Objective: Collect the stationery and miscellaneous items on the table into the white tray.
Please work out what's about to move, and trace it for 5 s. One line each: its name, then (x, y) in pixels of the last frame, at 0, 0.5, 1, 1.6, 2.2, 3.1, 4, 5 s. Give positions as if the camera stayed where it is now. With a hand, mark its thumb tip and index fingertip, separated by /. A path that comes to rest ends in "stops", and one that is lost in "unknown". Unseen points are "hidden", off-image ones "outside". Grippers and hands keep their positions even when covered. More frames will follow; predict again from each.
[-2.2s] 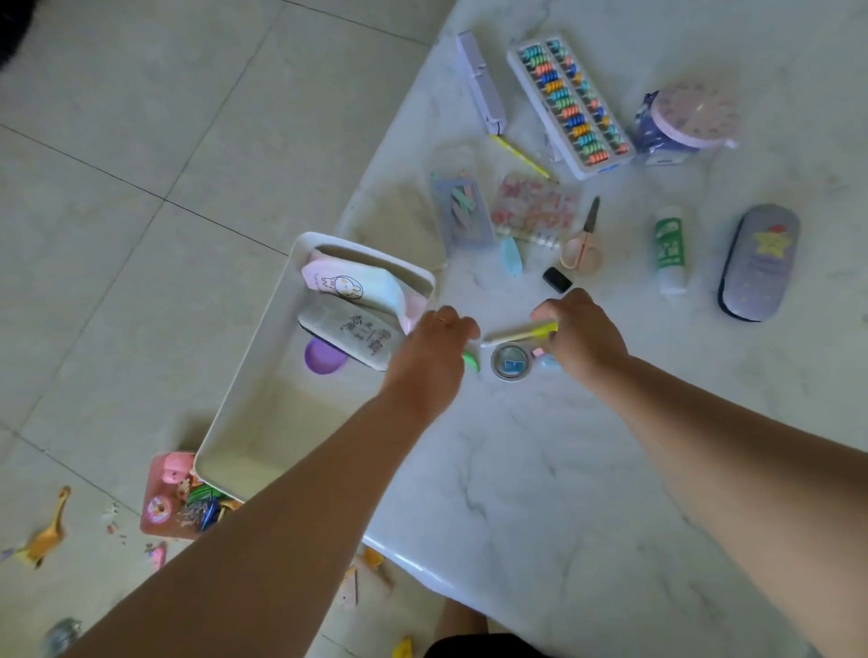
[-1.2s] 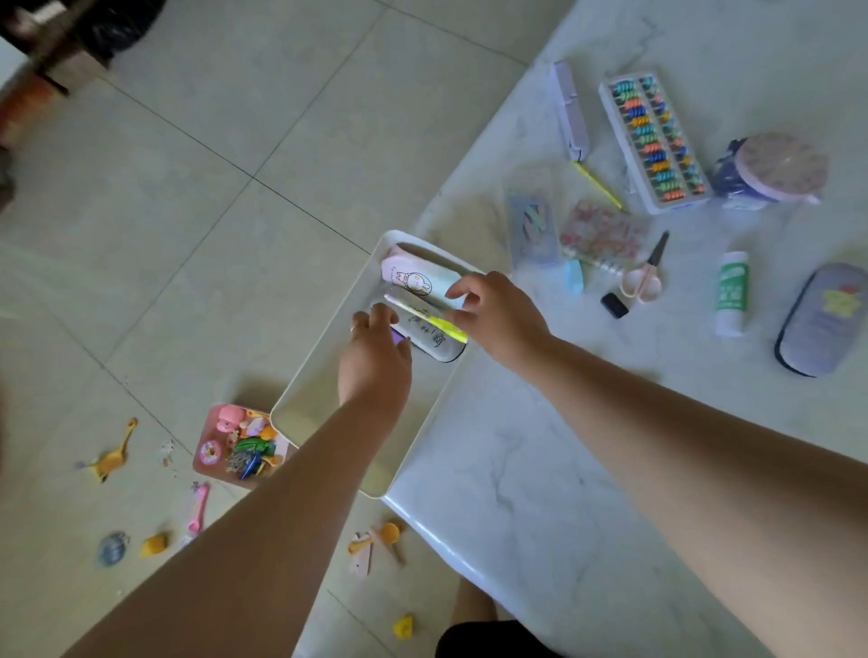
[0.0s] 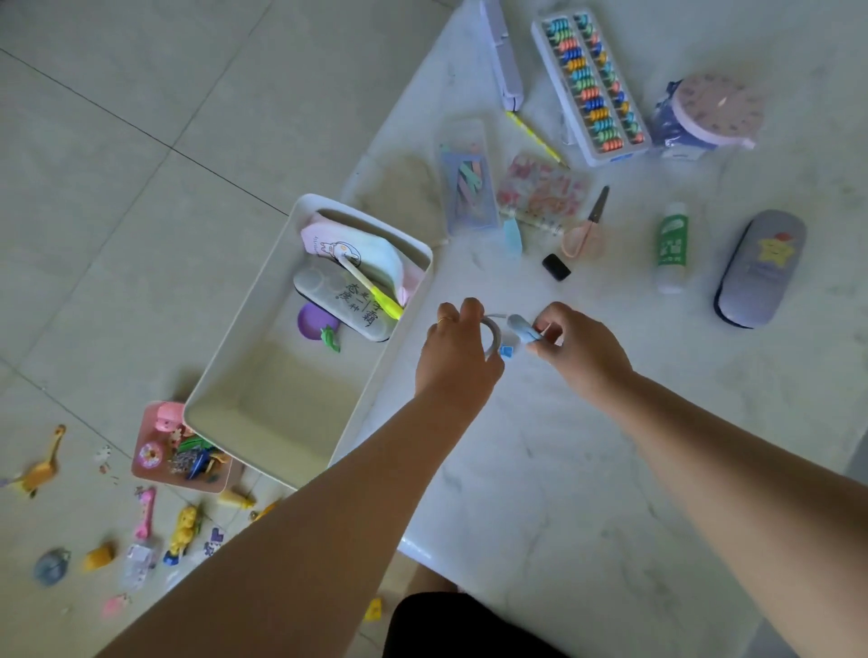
grey tape ring: (490, 336) (345, 336) (359, 373) stops
light blue pen-shaped cutter: (526, 330) (361, 267) (361, 267) (361, 267) (361, 267) (361, 267) hidden hidden
small blue eraser: (507, 351) (507, 351) (507, 351) (421, 319) (351, 337) stops
small pink eraser: hidden hidden (528, 340) (451, 294) (391, 273) hidden hidden hidden
teal square box: (513, 236) (513, 236) (513, 236) (513, 236) (513, 236) (416, 215) (351, 245) (351, 245)
small black block: (556, 267) (556, 267) (556, 267) (556, 267) (558, 268) (462, 215) hidden hidden
pink-handled scissors: (586, 231) (586, 231) (586, 231) (586, 231) (586, 231) (586, 231) (592, 220) (410, 222)
left hand: (493, 348)/(479, 315) (357, 344)/(316, 302) (504, 366)/(498, 332) (424, 314)/(412, 310) (501, 263)/(492, 226) (429, 222)/(407, 187) (439, 225)/(438, 220) (365, 207)/(365, 192)
right hand: (531, 340)/(541, 335) (408, 253)/(399, 230) (533, 337)/(529, 325) (449, 281)/(451, 286) (583, 290)/(573, 272) (459, 213)/(472, 211) (577, 239)/(592, 236) (414, 236)/(429, 244)

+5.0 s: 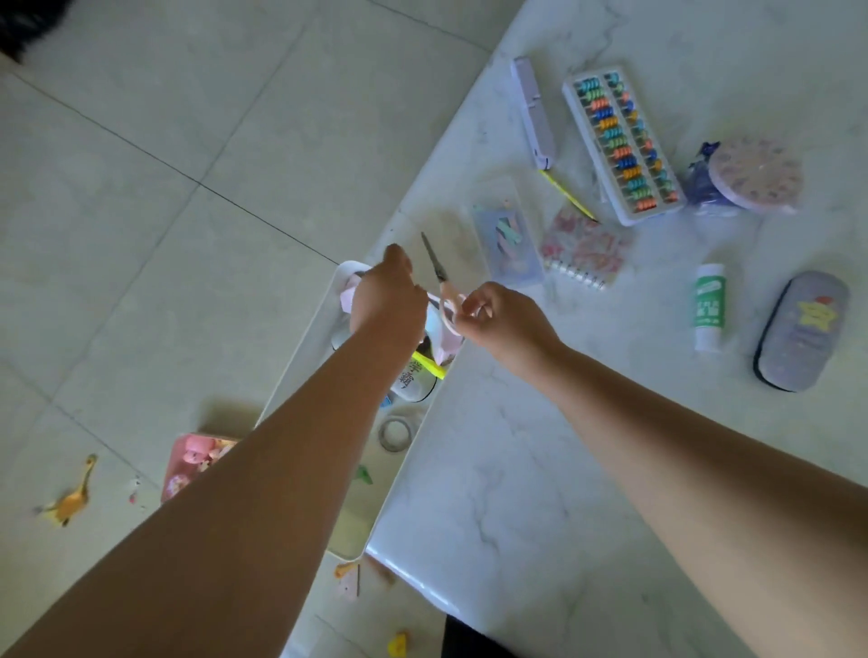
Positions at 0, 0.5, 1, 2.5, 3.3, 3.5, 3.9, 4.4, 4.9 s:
pink-handled scissors: (448, 292) (413, 361) stops
yellow pencil: (568, 195) (568, 195) (571, 195) (356, 396) (322, 394) stops
pink floral spiral notebook: (586, 247) (586, 247) (594, 251) (402, 327) (367, 384) stops
clear plastic case: (505, 235) (505, 235) (505, 235) (505, 235) (505, 235) (505, 230) (513, 251) (381, 295) (343, 423)
left hand: (404, 280)/(403, 263) (439, 263)/(440, 235) (548, 217)/(567, 181) (356, 382)/(335, 373) (477, 276)/(461, 242) (491, 253)/(471, 245) (494, 266)/(485, 275) (387, 324)/(374, 339) (328, 450)/(338, 449)
right hand: (453, 309)/(467, 315) (561, 299)/(560, 288) (605, 264)/(628, 238) (440, 323)/(426, 304) (555, 299)/(548, 271) (552, 281)/(549, 265) (522, 265)/(531, 281) (414, 318)/(426, 301) (381, 421)/(368, 420)

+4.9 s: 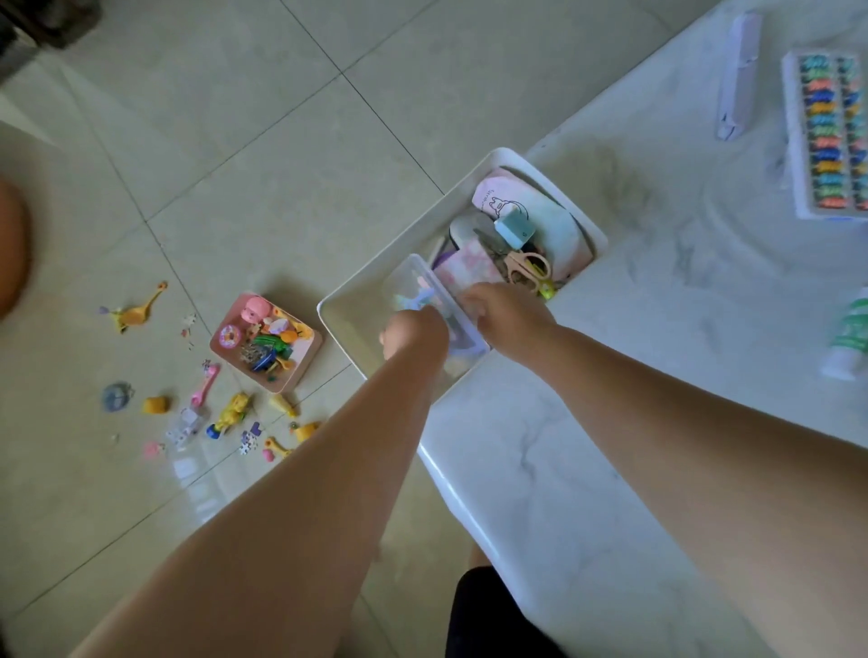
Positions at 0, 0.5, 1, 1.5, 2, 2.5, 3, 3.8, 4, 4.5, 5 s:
clear plastic case: (434, 305) (405, 305) stops
green and white glue stick: (850, 335) (850, 335) (845, 327) (695, 274) (647, 280) (485, 243) (371, 343) stops
purple glasses case with star: outside outside outside outside (853, 351) (608, 233) (495, 307) hidden hidden hidden hidden
lavender folding stand: (739, 76) (739, 76) (739, 76) (739, 76) (739, 76) (739, 76) (739, 76) (739, 76) (738, 66) (736, 151) (642, 186)
left hand: (422, 315)/(424, 324) (622, 246)/(601, 216) (752, 300)/(734, 276) (723, 285)/(692, 281) (678, 296)/(651, 291) (525, 263)/(497, 258) (445, 283)/(416, 271) (753, 130)/(770, 93) (763, 114)/(751, 107) (730, 187)/(745, 173) (647, 207)/(632, 198)
right hand: (482, 309)/(466, 306) (712, 292)/(695, 261) (824, 360)/(844, 365) (808, 326)/(833, 315) (800, 381)/outside (603, 296)/(642, 202) (486, 324)/(496, 274) (790, 209)/(815, 169) (789, 201)/(813, 164) (766, 172)/(745, 173) (646, 187)/(649, 229)

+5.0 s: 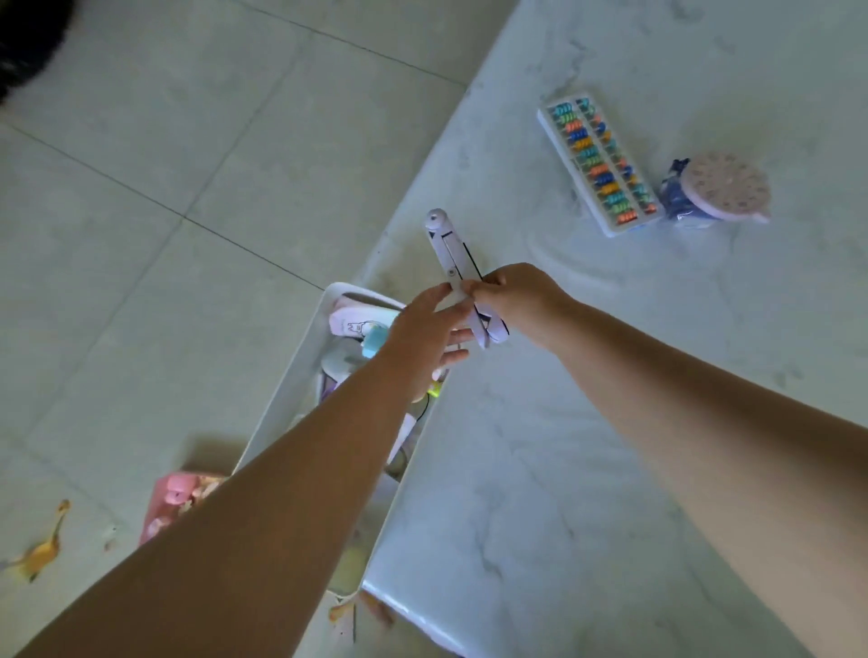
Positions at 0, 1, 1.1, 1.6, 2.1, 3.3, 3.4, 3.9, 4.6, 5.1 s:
lavender folding stand: (467, 277) (369, 385) (366, 384) (328, 362) stops
white abacus with colorful beads: (601, 164) (601, 164) (601, 164) (601, 164) (602, 160) (394, 364) (371, 375) (330, 428) (318, 417) (318, 417)
left hand: (473, 303)/(463, 290) (354, 402)/(362, 389) (377, 376)/(382, 365) (541, 251)/(535, 237) (631, 221)/(619, 225) (308, 439)/(319, 409) (293, 456)/(290, 430) (366, 407)/(348, 373) (561, 246)/(556, 205) (581, 212)/(594, 176)
right hand: (465, 286)/(483, 323) (419, 368)/(392, 354) (441, 351)/(416, 336) (587, 255)/(581, 219) (638, 226)/(638, 205) (395, 377)/(401, 375) (365, 405)/(375, 401) (421, 394)/(409, 396) (617, 256)/(601, 234) (661, 254)/(662, 244)

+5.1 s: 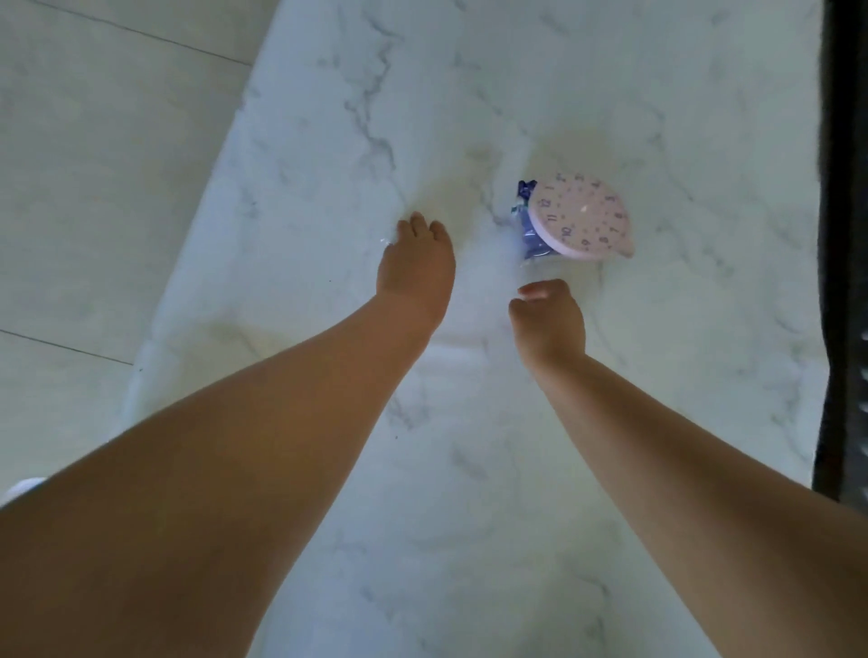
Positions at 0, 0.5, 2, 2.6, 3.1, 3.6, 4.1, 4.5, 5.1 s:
pink round teaching clock: (579, 216) (580, 216) outside outside stops
dark blue plastic packet: (532, 225) (532, 225) (532, 225) (532, 225) (532, 225) (542, 207) (437, 378) (244, 517) (158, 549)
left hand: (420, 263)/(426, 213) (408, 268)/(425, 261) outside outside (365, 423)/(382, 357) (483, 288)/(479, 231) (397, 342)/(383, 326) (163, 552)/(159, 503) outside
right hand: (523, 304)/(523, 287) (588, 222)/(564, 243) (130, 647)/(121, 615) outside (459, 374)/(430, 336) (520, 265)/(514, 210) (425, 427)/(393, 384) (260, 590)/(222, 566) (183, 632)/(135, 575)

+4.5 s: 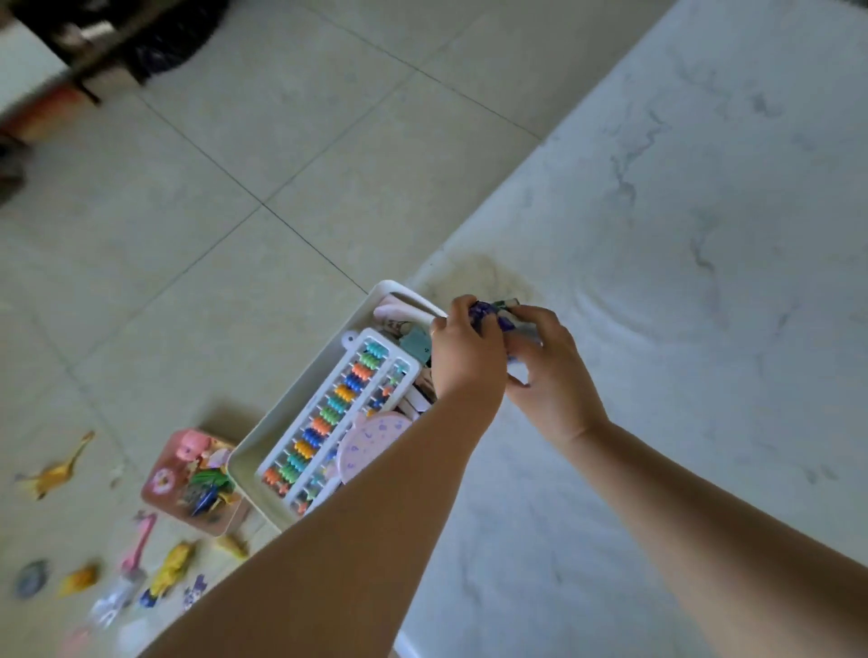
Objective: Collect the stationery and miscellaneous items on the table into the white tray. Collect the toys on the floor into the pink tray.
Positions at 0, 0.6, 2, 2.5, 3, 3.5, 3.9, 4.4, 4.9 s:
dark blue plastic packet: (502, 332) (428, 344) (448, 357) (448, 357) hidden hidden hidden hidden hidden
left hand: (483, 312)/(479, 297) (379, 444)/(395, 417) (334, 518)/(337, 480) (170, 630)/(154, 587) outside outside outside outside outside
right hand: (494, 372)/(486, 347) (428, 388)/(416, 348) (330, 459)/(319, 401) (181, 594)/(154, 539) outside/(22, 603) outside (10, 409)/(3, 378) outside outside

